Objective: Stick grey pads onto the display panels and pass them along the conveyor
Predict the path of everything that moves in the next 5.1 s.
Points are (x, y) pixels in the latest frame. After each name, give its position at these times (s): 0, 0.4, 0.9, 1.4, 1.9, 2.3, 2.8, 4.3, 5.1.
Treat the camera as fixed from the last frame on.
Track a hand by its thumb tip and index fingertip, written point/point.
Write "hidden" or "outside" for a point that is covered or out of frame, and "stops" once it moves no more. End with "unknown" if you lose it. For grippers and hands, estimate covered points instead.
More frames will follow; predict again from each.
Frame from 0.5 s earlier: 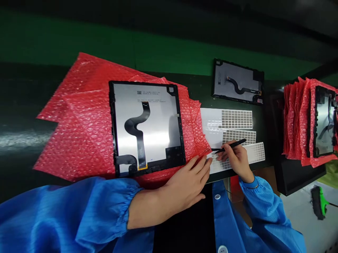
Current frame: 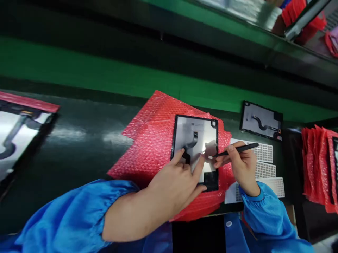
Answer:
display panel with black flex cable: (195, 151) (195, 151) (195, 151) (195, 151) (195, 151) (200, 158) (222, 86) (220, 76) (220, 76)
display panel with black flex cable: (261, 121) (261, 121) (261, 121) (261, 121) (261, 121) (261, 121) (261, 121) (201, 166) (195, 157)
red bubble wrap sleeve: (195, 162) (195, 162) (195, 162) (195, 162) (195, 162) (198, 168) (219, 100) (220, 87) (220, 87)
black tweezers: (236, 150) (194, 127) (194, 126) (198, 126) (223, 144) (225, 145) (276, 152) (272, 178) (259, 153)
small grey adhesive pad: (210, 157) (175, 137) (180, 140) hidden hidden hidden hidden hidden hidden
left hand: (204, 190)/(202, 160) (198, 186)/(198, 154) (193, 180)/(194, 158) (197, 182)/(191, 161) (166, 144)/(158, 146) (183, 145)/(179, 150) (216, 71)/(210, 65) (197, 137)/(194, 129) (234, 184)/(235, 161)
right hand: (228, 146)/(227, 152) (184, 122)/(187, 130) (183, 122)/(186, 131) (189, 121)/(192, 130) (218, 140)/(215, 143) (222, 142)/(216, 143) (280, 148)/(266, 146) (275, 176)/(265, 171) (255, 152)/(251, 153)

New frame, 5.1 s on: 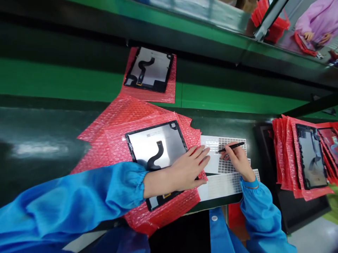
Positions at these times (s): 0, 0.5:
black tweezers: (231, 147) (227, 141)
left hand: (207, 181)/(209, 157) (196, 194)/(206, 172)
right hand: (225, 146)/(225, 148) (224, 139)/(222, 143)

